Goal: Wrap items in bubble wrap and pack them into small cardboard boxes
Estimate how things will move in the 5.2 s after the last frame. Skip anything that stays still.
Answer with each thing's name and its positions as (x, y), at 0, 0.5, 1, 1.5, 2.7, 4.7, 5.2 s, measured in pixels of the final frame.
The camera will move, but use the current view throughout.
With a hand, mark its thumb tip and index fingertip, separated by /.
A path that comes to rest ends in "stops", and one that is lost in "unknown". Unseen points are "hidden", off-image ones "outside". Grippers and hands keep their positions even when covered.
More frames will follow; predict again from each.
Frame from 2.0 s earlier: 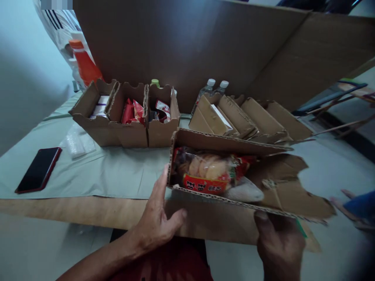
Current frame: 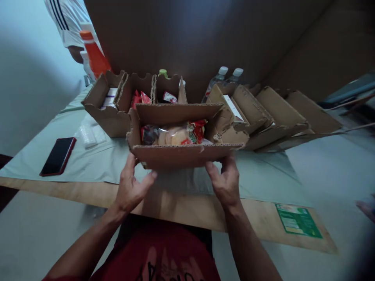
cardboard box with cracker packet: (185, 139) (194, 152) (205, 137) (202, 106) stops
cardboard box with red and white pouch: (170, 91) (170, 91) (170, 91) (170, 91) (170, 91) (217, 149) (224, 146)
left hand: (154, 174)/(146, 154) (178, 215)/(176, 184) (199, 209)/(205, 177) (209, 168)/(208, 147) (160, 175)/(148, 147) (183, 168)/(177, 148) (133, 156)/(130, 146)
right hand: (207, 167)/(215, 153) (216, 152)/(223, 137) (225, 146)/(215, 138) (227, 150)/(220, 147) (268, 186)/(285, 164) (231, 168)/(233, 169) unknown

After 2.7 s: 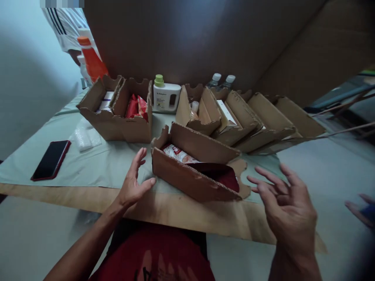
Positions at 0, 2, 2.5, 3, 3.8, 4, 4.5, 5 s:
cardboard box with red and white pouch: (196, 165) (211, 152) (218, 148) stops
bubble wrap sheet: (83, 138) (83, 138) (83, 138) (75, 139) (171, 182) (173, 187) (168, 186) (168, 187)
left hand: (155, 177)/(143, 149) (178, 170)/(173, 150) (129, 158)/(126, 148) (84, 147)/(76, 139) (162, 196)/(169, 190) (152, 190)/(154, 190) (150, 195)/(159, 181) (139, 187)/(139, 179)
right hand: (259, 186)/(274, 166) (225, 169)/(227, 170) unknown

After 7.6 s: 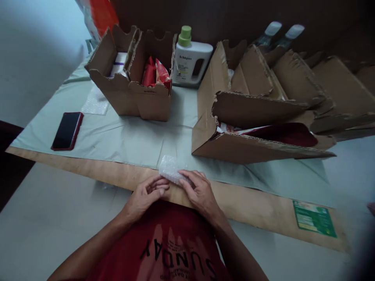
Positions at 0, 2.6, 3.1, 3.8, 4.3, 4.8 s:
cardboard box with red and white pouch: (259, 131) (259, 131) (227, 144) (201, 146) (214, 134) (205, 104)
bubble wrap sheet: (173, 171) (253, 143) (225, 156) (199, 154) (211, 141) (191, 114)
left hand: (166, 188)/(167, 177) (196, 160)/(196, 138) (194, 163)/(179, 139) (165, 148)/(159, 130) (203, 175)/(181, 134) (183, 140)/(181, 121)

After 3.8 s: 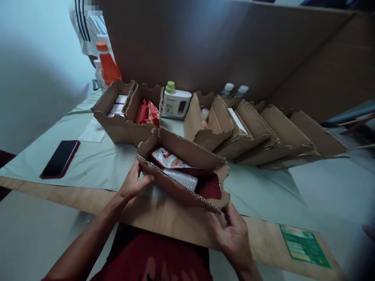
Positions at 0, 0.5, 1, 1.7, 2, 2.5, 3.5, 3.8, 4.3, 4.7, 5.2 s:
cardboard box with red and white pouch: (183, 172) (194, 161) (185, 137) (180, 120) (179, 112) stops
cardboard box with red snack bags: (145, 114) (145, 114) (145, 114) (145, 114) (145, 114) (146, 141) (199, 154) (199, 154) (208, 155) (203, 153) (203, 153)
bubble wrap sheet: (182, 179) (192, 167) (175, 143) (173, 120) stops
left hand: (153, 174)/(148, 157) (188, 200)/(166, 162) (169, 165)/(168, 149) (166, 150)/(164, 141) (151, 173)/(152, 166) (116, 181)/(115, 174) (165, 171)/(163, 162) (166, 172)/(165, 167) (163, 178)/(164, 163) (121, 173)/(127, 166) (97, 125)/(97, 124)
right hand: (208, 206)/(210, 190) (206, 184)/(209, 178) (199, 172)/(198, 165) (193, 177)/(189, 175) (161, 147)/(158, 129) (164, 168)/(157, 168) (214, 175)/(215, 174) (212, 177)/(212, 178) (213, 186)/(213, 183) (165, 213)/(161, 206) (162, 206)/(157, 202)

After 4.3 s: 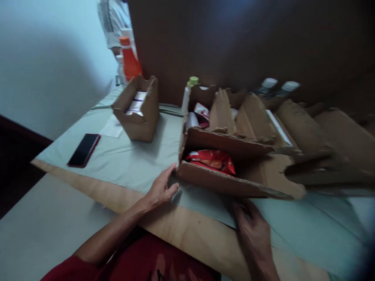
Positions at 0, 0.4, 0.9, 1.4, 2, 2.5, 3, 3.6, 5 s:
cardboard box with red snack bags: (231, 167) (224, 165) stops
bubble wrap sheet: hidden (110, 114) (113, 112) (113, 110) (95, 147) (108, 166) (159, 230) (199, 215) (202, 261)
left hand: (175, 185)/(177, 168) (133, 174)/(139, 167) (115, 122)/(116, 122) (114, 118)/(112, 112) (101, 164)/(98, 155) (104, 161)/(99, 147) (150, 196)/(146, 175) (162, 199)/(171, 193) (167, 201)/(164, 201)
right hand: (233, 203)/(233, 198) (174, 223)/(170, 215) (172, 216)/(167, 210) (170, 215)/(165, 211) (165, 207)/(161, 203) (164, 210)/(163, 200) (172, 218)/(177, 198) (222, 218)/(216, 210) (240, 223)/(240, 212)

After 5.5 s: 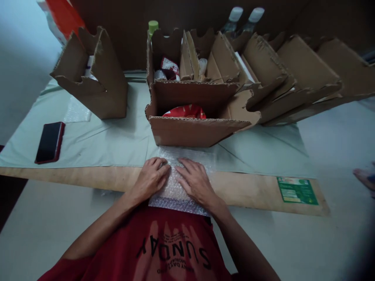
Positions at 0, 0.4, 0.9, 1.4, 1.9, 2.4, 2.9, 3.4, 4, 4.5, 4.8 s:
bubble wrap sheet: (180, 181) (183, 180) (186, 174) (190, 170) (172, 176) (126, 166) (130, 166) (128, 161) (127, 163) (124, 158) (119, 176)
left hand: (165, 173)/(171, 168) (147, 186)/(163, 175) (155, 177)/(159, 178) (160, 163)/(161, 159) (147, 173)/(143, 163) (121, 185)/(120, 185) (116, 197)/(108, 186) (124, 175)/(128, 168) (122, 176)/(126, 167) (107, 175)/(107, 171) (112, 184)/(126, 163)
right hand: (186, 174)/(181, 165) (227, 204)/(216, 188) (212, 184)/(211, 179) (214, 170)/(217, 163) (201, 174)/(196, 171) (144, 168)/(130, 160) (141, 189)/(133, 185) (145, 181)/(134, 175) (138, 172)/(133, 168) (136, 162)/(130, 160) (138, 181)/(129, 179)

